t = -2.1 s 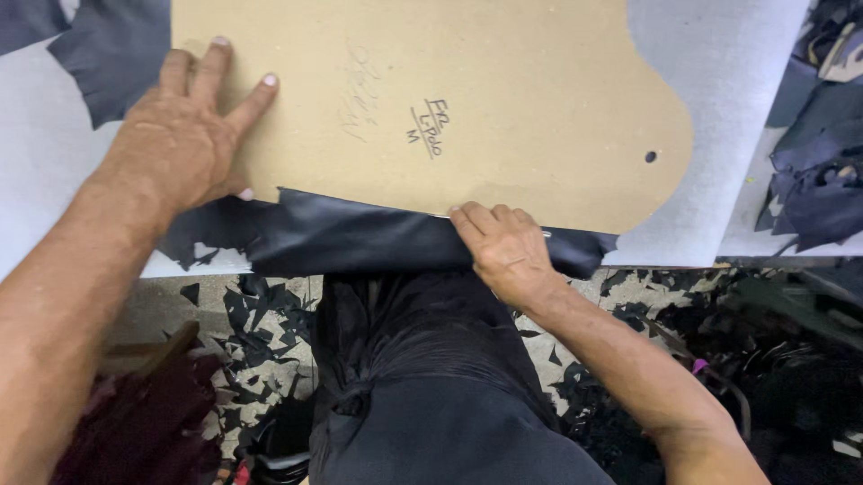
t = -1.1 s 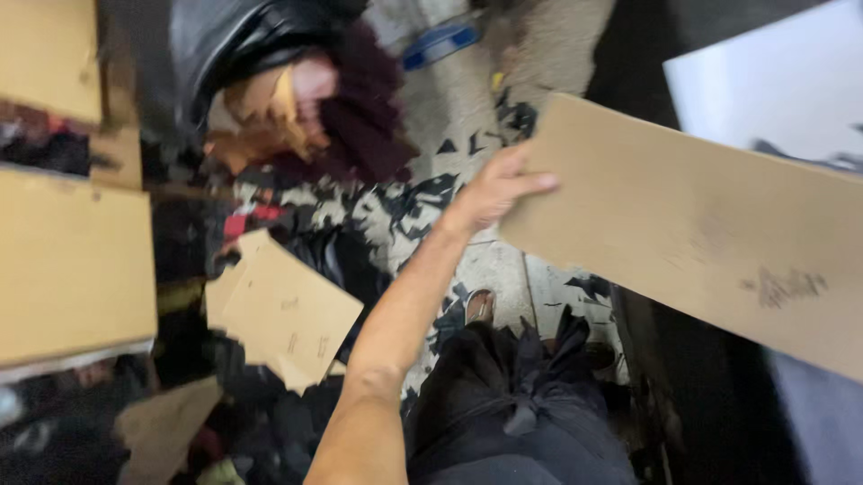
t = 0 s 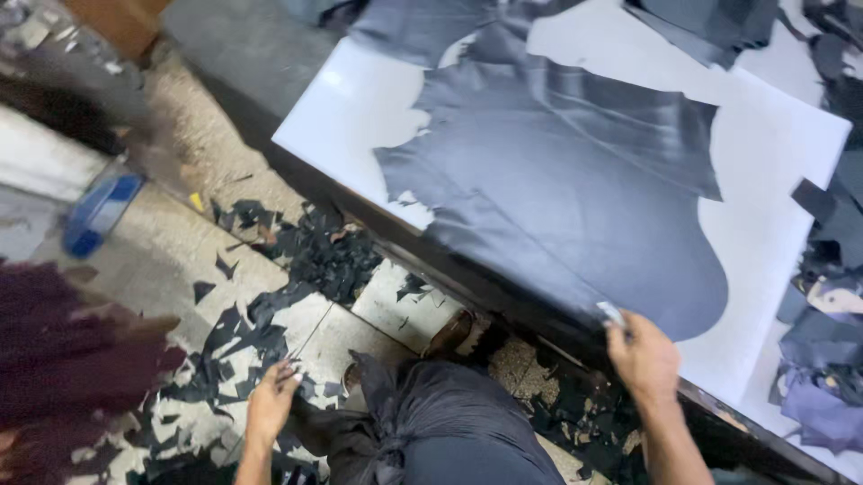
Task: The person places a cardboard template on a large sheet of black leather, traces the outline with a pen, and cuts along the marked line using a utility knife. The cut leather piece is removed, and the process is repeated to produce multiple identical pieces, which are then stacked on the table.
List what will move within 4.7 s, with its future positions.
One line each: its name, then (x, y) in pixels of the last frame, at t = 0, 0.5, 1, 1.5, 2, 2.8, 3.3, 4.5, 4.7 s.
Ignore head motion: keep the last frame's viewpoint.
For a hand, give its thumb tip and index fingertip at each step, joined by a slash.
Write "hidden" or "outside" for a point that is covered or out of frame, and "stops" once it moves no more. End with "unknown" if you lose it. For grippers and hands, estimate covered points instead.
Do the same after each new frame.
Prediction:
metal utility knife: (614, 317) (702, 308) (801, 299) stops
black leather sleeve piece: (418, 24) (418, 24) outside (549, 220) (544, 219) (676, 277) (671, 261) (531, 283) (528, 327)
left hand: (305, 365)/(293, 343) (424, 100)/(434, 74) outside (519, 302)/(543, 292) (466, 262)/(503, 235) (573, 185)/(611, 162) (604, 117)/(615, 107) (405, 241)/(410, 234) (423, 221)/(418, 223)
right hand: (612, 324)/(621, 314) (652, 324)/(660, 318) (591, 333)/(599, 322) (545, 337)/(563, 301) (580, 345)/(579, 331) (668, 405)/(688, 388) (636, 383)/(648, 366) (610, 408)/(607, 387) (646, 420)/(646, 403)

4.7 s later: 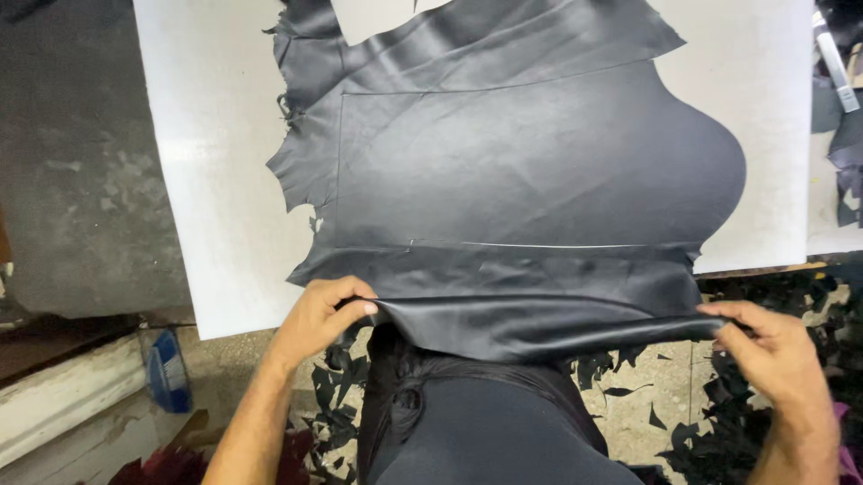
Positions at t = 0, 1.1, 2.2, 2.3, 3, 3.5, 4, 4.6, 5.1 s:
black leather sleeve piece: (526, 162) hidden (459, 177) (439, 174) outside outside stops
black leather sleeve piece: (539, 327) (512, 173) (461, 178) (441, 176) outside outside stops
ragged black leather offcut: (310, 141) (310, 141) (310, 141) (310, 141) (310, 141) (321, 80) (369, 149) (427, 220) (396, 151)
left hand: (376, 306)/(374, 304) (352, 182)/(334, 163) (365, 171)/(343, 153) (364, 182)/(349, 161) (354, 193)/(355, 172) (385, 218)/(370, 199) (318, 175)/(312, 182) (390, 280)/(382, 265) (432, 150)/(429, 118)
right hand: (707, 322)/(699, 302) (659, 178)/(687, 141) (522, 179)/(555, 139) (481, 194)/(499, 151) outside (544, 82)/(556, 71) (608, 266)/(621, 238) (571, 242)/(576, 243) (535, 105)/(535, 65)

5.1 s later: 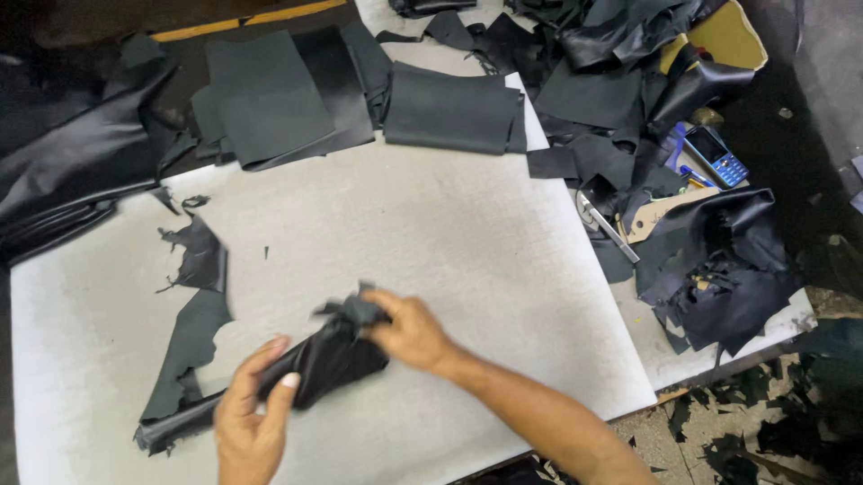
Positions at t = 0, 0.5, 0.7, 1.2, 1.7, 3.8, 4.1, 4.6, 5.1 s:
black leather sleeve piece: (452, 110) (452, 110) (452, 110) (417, 67) (383, 371) (271, 330) (292, 332) (321, 334) (315, 341)
black leather sleeve piece: (452, 110) (452, 110) (452, 110) (417, 67) (383, 371) (230, 314) (241, 298) (241, 298) (235, 292)
ragged black leather offcut: (270, 377) (580, 92) (534, 129) (519, 184) stops
left hand: (287, 385)/(279, 359) (315, 347)/(287, 332) (332, 336)/(298, 322) (337, 335)/(303, 321) (319, 373)/(311, 340) (272, 413)/(226, 390) (335, 419)/(306, 374) (198, 381)/(219, 356) (202, 376)/(218, 347)
right hand: (376, 321)/(371, 288) (600, 72)/(615, 59) (563, 87)/(573, 76) (449, 89)/(457, 89) (380, 462)/(373, 433) (165, 179)/(164, 164) (324, 278)/(314, 260) (412, 402)/(429, 391) (403, 392)/(408, 376)

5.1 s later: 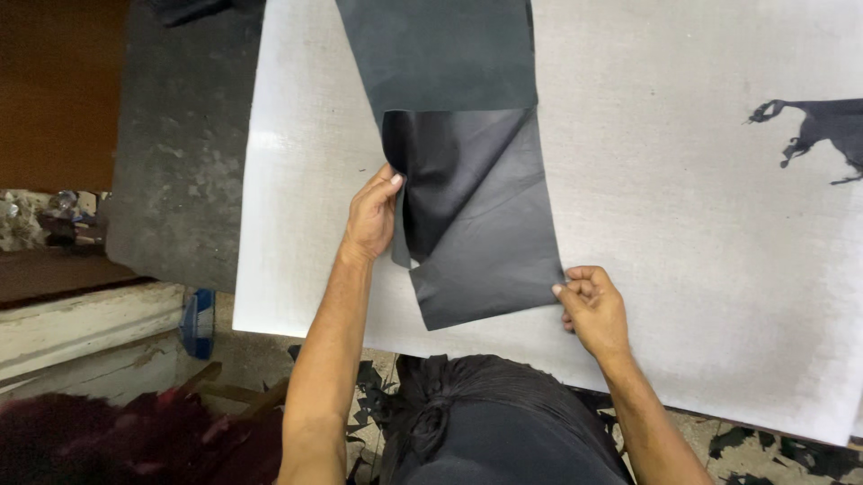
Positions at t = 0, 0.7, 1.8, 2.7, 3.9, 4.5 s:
black leather sleeve piece: (452, 108) (448, 53) stops
stack of cut leather pieces: outside outside outside outside (604, 89) (480, 216)
folded leather pieces with orange marking: outside outside outside outside (570, 71) (466, 202)
left hand: (398, 178)/(415, 157) (476, 219)/(442, 173) (634, 10)/outside outside (561, 113)/(597, 78) (511, 287)/(501, 212)
right hand: (557, 286)/(565, 274) (567, 272)/(564, 253) outside outside (577, 112)/(566, 88) (655, 196)/(651, 184)

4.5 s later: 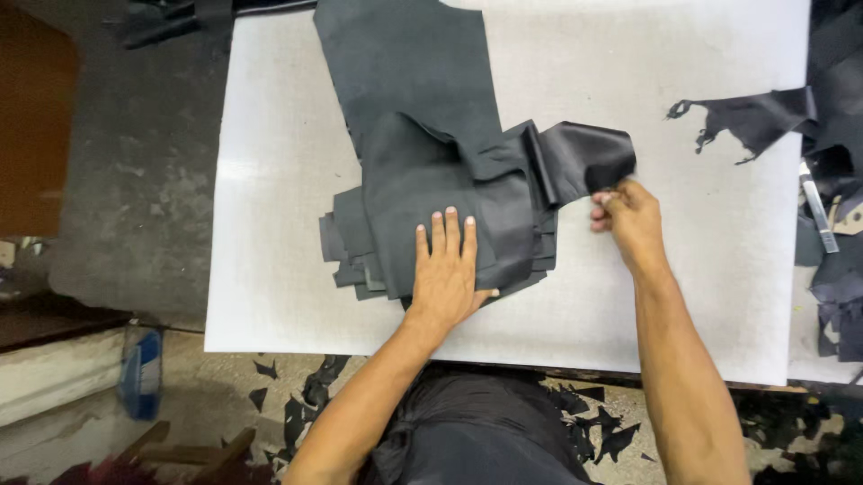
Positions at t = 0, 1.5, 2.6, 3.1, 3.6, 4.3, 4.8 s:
stack of cut leather pieces: (452, 216) (444, 219) (468, 229) (431, 235) (438, 239) stops
folded leather pieces with orange marking: (438, 202) (437, 198) (279, 244) (142, 263) (430, 199) (398, 192) (372, 207)
left hand: (486, 281)/(470, 210) (492, 198)/(470, 170) (194, 298)/(186, 225) (153, 291)/(102, 264) (461, 260)/(455, 218) (341, 245)/(377, 204) (378, 218)/(375, 201)
right hand: (599, 191)/(594, 181) (601, 159)/(621, 151) (597, 166)/(626, 135) (538, 192)/(561, 163) (544, 191)/(551, 177) (426, 185)/(424, 178) (455, 166)/(450, 155)

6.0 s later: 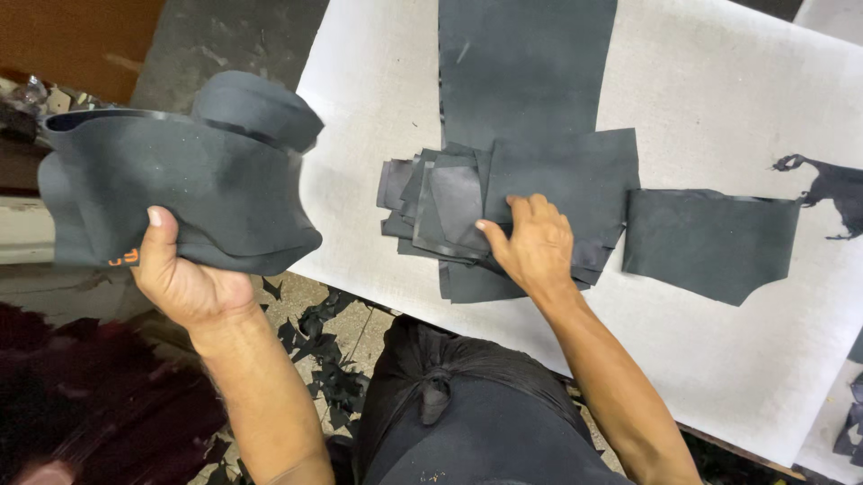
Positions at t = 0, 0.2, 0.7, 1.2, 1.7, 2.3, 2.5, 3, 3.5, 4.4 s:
folded leather pieces with orange marking: (182, 182) (178, 197) (167, 183) (159, 198) (199, 166) (198, 202) (110, 252) (183, 236) (499, 197) (467, 175)
small folded leather panel: (708, 242) (708, 242) (708, 242) (708, 242) (708, 242) (764, 234) (665, 212) (489, 216) hidden hidden
folded rectangular leather piece: (564, 186) (568, 191) (617, 164) (510, 199) (504, 206) (504, 206) (504, 206) hidden hidden hidden
left hand: (155, 213)/(140, 171) (150, 224)/(134, 186) (124, 208)/(123, 167) (138, 217)/(123, 179) (186, 187)/(148, 152) (149, 231)/(108, 187) (110, 279)/(44, 242) (151, 253)/(101, 224) (549, 295)/(554, 209) (470, 270)/(466, 208)
right hand: (488, 229)/(518, 206) (499, 212)/(513, 204) (636, 190)/(645, 179) (456, 235)/(482, 207) (545, 230)/(585, 200) (775, 247)/(783, 233) (639, 220)/(652, 201) (514, 249)/(532, 214) (621, 270)/(629, 259) (781, 390)/(808, 380)

